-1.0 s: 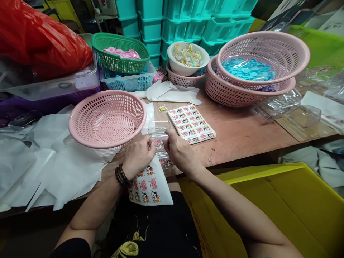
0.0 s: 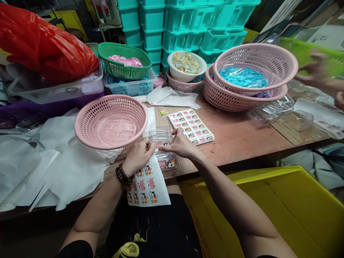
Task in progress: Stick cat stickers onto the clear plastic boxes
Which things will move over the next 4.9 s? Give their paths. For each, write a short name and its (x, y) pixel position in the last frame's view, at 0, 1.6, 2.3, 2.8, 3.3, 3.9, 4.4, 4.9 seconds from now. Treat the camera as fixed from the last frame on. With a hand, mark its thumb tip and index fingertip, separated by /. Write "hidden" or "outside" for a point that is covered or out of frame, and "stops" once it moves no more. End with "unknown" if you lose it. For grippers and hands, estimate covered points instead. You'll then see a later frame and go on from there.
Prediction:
cat sticker sheet: (147, 185) (167, 185) (156, 183) (119, 199) (122, 198) (158, 201) (159, 205) (162, 213)
clear plastic box: (168, 163) (165, 149) (164, 133) (170, 147) (160, 158) (163, 157) stops
left hand: (154, 145)/(150, 150) (162, 159)/(162, 147) (157, 147)/(161, 148) (124, 162)/(133, 161) (122, 165)/(129, 163) (145, 192)/(137, 161) (150, 193)/(146, 166) (156, 195)/(152, 197)
right hand: (158, 148)/(171, 134) (166, 136)/(163, 134) (158, 132)/(166, 123) (154, 134)/(155, 124) (161, 149)/(163, 140) (172, 179)/(175, 177) (169, 193)/(178, 194) (176, 188)/(172, 184)

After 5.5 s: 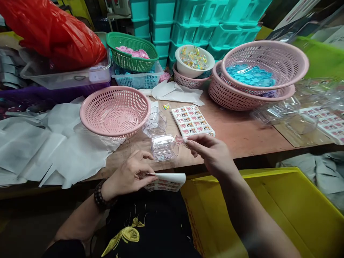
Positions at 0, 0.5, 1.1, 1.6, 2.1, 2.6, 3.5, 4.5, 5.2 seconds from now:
cat sticker sheet: (166, 182) (167, 174) (168, 174) (169, 174) (159, 169) (161, 186) (166, 171) (143, 169) (151, 166)
cat sticker: (182, 140) (160, 136) (158, 137) (158, 137) (165, 139) stops
cat sticker: hidden hidden hidden hidden hidden hidden (179, 110) (181, 108) (171, 124)
left hand: (154, 175)/(153, 176) (157, 173)/(155, 174) (157, 173)/(157, 174) (159, 171)/(157, 173) (155, 162)/(154, 159) (155, 161)/(157, 169) (146, 169)/(149, 170) (153, 131)/(154, 122) (167, 126)/(163, 132)
right hand: (186, 142)/(188, 143) (159, 134)/(169, 136) (160, 134)/(166, 136) (161, 137)/(165, 138) (160, 166)/(164, 167) (161, 159)/(162, 163) (165, 130)/(178, 100) (170, 113)/(169, 107) (176, 121)/(180, 125)

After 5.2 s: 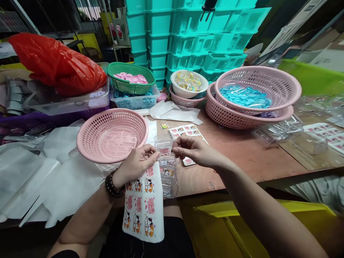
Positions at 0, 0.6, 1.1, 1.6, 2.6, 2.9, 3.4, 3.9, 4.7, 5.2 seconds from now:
cat sticker sheet: (144, 203) (151, 198) (159, 185) (161, 186) (162, 186) (162, 182) (162, 183) (162, 183) (162, 185) (160, 189)
cat sticker: (166, 151) (169, 148) (168, 144) (168, 145) (169, 146) (169, 146) (169, 146) (169, 147) (168, 146) (163, 148)
left hand: (161, 153)/(158, 158) (165, 150)/(161, 156) (162, 143)/(159, 150) (161, 144)/(159, 151) (163, 145)/(159, 151) (164, 145)/(160, 151) (163, 145)/(159, 151) (163, 145)/(159, 151) (162, 146)/(158, 150) (156, 147)/(157, 143)
right hand: (169, 150)/(175, 152) (174, 146)/(174, 147) (171, 140)/(176, 144) (173, 142)/(177, 147) (173, 143)/(177, 146) (173, 143)/(177, 146) (173, 143)/(177, 145) (173, 143)/(177, 146) (173, 142)/(180, 142) (161, 147)/(173, 139)

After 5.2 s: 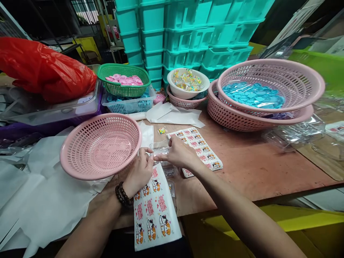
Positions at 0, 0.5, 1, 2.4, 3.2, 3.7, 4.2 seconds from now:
cat sticker sheet: (154, 209) (147, 218) (150, 218) (101, 246) (136, 205) (135, 207) hidden
cat sticker: hidden hidden hidden (167, 151) (159, 144) stops
left hand: (151, 157)/(151, 152) (124, 166)/(126, 161) (141, 190)/(142, 193) (124, 179)/(127, 193) (156, 159)/(149, 143) (157, 158)/(148, 143) unknown
right hand: (156, 157)/(169, 147) (146, 215)/(150, 196) (148, 199)/(154, 195) (163, 147)/(173, 145) (161, 142)/(167, 140) (165, 143)/(167, 141) (165, 143)/(167, 142)

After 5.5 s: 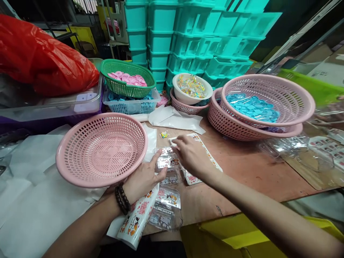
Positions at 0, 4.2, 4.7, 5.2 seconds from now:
cat sticker sheet: hidden outside (208, 248) (190, 241)
clear plastic box: hidden outside (314, 145) (285, 172)
right hand: (172, 149)/(170, 144) (292, 250)/(269, 216) (294, 146)/(320, 140) (267, 183)/(305, 167)

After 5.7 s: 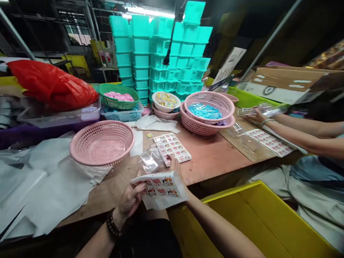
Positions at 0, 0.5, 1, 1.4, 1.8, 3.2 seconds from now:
cat sticker sheet: (160, 189) (141, 178) (141, 198) (145, 204) (134, 216) (140, 194)
clear plastic box: (151, 159) (142, 156) (146, 162) stops
left hand: (146, 182)/(150, 168) (129, 171)/(133, 160) (138, 193)/(139, 177) (141, 190)/(142, 183) (142, 195)/(144, 195) (135, 185)/(134, 188)
right hand: (158, 169)/(166, 154) (147, 179)/(149, 178) (147, 190)/(147, 193) (146, 185)/(147, 188) (149, 199)/(143, 202) (143, 149)/(146, 149)

